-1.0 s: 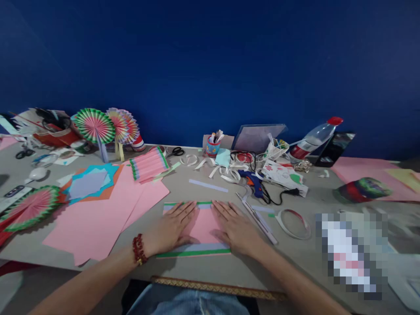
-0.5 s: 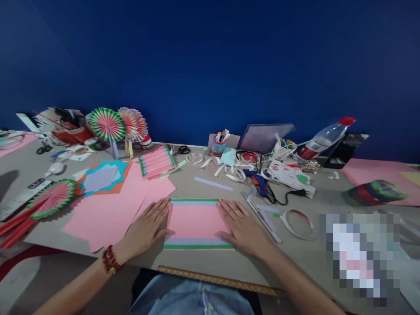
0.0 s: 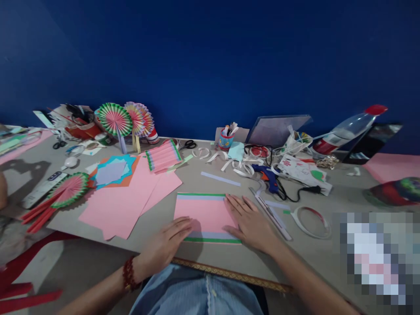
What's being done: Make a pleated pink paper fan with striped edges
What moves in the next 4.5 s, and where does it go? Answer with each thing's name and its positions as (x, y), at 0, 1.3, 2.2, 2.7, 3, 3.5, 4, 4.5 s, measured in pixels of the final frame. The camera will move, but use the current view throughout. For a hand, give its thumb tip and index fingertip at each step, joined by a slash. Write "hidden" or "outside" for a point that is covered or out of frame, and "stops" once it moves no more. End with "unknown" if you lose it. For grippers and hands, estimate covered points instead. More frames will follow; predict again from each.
pink paper sheet with green and lavender striped edges: (205, 217) (206, 222) (198, 215) (207, 187) (205, 185) (204, 180) stops
left hand: (176, 238)/(194, 228) (203, 214)/(210, 190) (193, 251)/(200, 249) (192, 212)/(199, 213) (194, 211)/(199, 210) (191, 203)/(192, 206) (191, 199)/(189, 202) (188, 198)/(189, 202)
right hand: (224, 227)/(223, 199) (240, 247)/(230, 224) (218, 260)/(208, 242) (227, 219)/(217, 217) (223, 210)/(220, 211) (226, 205)/(225, 207) (227, 201)/(228, 205) (227, 201)/(229, 204)

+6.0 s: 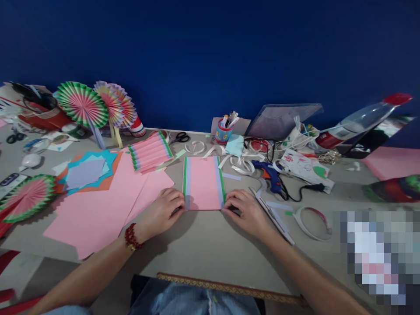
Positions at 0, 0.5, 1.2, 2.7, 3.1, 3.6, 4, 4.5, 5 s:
left hand: (183, 208)/(184, 210) (182, 205)/(184, 209) (181, 205)/(183, 208) (183, 205)/(183, 208) (179, 206)/(184, 204) (176, 213)/(202, 208) (183, 229)/(193, 209) (200, 245)/(205, 210) (204, 254)/(208, 210)
right hand: (225, 208)/(226, 210) (226, 205)/(227, 208) (227, 205)/(227, 208) (227, 205)/(227, 208) (226, 205)/(222, 203) (228, 210)/(211, 209) (229, 209)/(210, 208) (228, 209)/(208, 207) (228, 212)/(217, 201)

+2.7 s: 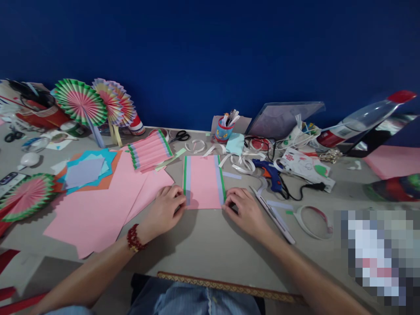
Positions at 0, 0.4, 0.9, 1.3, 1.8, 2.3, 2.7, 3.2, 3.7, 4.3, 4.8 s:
left hand: (183, 204)/(184, 207) (179, 205)/(184, 203) (176, 212)/(202, 208) (183, 228)/(193, 208) (201, 244)/(205, 209) (204, 253)/(209, 209) (205, 254)/(210, 209) (191, 241)/(195, 208) (181, 232)/(187, 219) (205, 211)/(205, 207) (196, 206)/(199, 204)
right hand: (227, 204)/(228, 207) (227, 204)/(223, 202) (229, 209)/(211, 208) (229, 208)/(210, 207) (229, 208)/(209, 206) (229, 211)/(217, 200) (237, 218)/(226, 208) (236, 218)/(227, 210) (212, 211)/(210, 211) (209, 206)/(209, 205) (201, 207)/(200, 210)

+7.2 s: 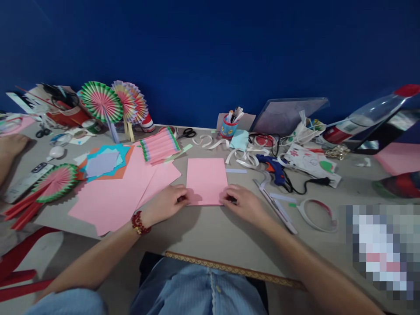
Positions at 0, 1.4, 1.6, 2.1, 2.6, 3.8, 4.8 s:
left hand: (191, 200)/(187, 203) (190, 200)/(186, 203) (190, 199)/(186, 203) (190, 200)/(186, 202) (191, 201)/(187, 202) (182, 204)/(208, 205) (207, 249)/(217, 204)
right hand: (222, 199)/(224, 202) (227, 201)/(230, 204) (226, 202)/(230, 204) (225, 203)/(229, 204) (226, 204)/(229, 204) (231, 208)/(215, 207) (234, 211)/(218, 205)

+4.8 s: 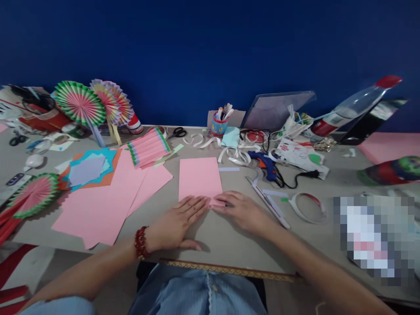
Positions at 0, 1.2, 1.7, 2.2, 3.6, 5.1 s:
pink paper sheet with green and lavender striped edges: (200, 182) (200, 183) (185, 184) (200, 183) stops
left hand: (202, 253)/(210, 205) (170, 227)/(177, 211) (176, 210)/(184, 204) (197, 207)/(206, 196) (183, 200)/(181, 203) (184, 201)/(181, 205)
right hand: (228, 211)/(212, 207) (208, 208)/(208, 209) (201, 225)/(191, 218) (212, 214)/(209, 214) (218, 198)/(223, 201) (219, 200)/(223, 202)

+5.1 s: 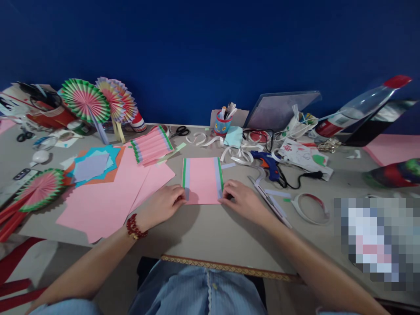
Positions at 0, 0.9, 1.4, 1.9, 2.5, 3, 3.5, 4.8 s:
left hand: (186, 199)/(183, 203) (184, 198)/(182, 200) (182, 199)/(196, 194) (181, 204)/(205, 202) (174, 218)/(185, 203) (175, 215)/(185, 204) (183, 219)/(191, 216) (199, 202)/(205, 195)
right hand: (221, 198)/(225, 200) (222, 199)/(226, 200) (222, 199)/(221, 199) (218, 206)/(209, 202) (244, 208)/(224, 203) (219, 206)/(209, 196) (208, 203)/(206, 202) (212, 208)/(207, 206)

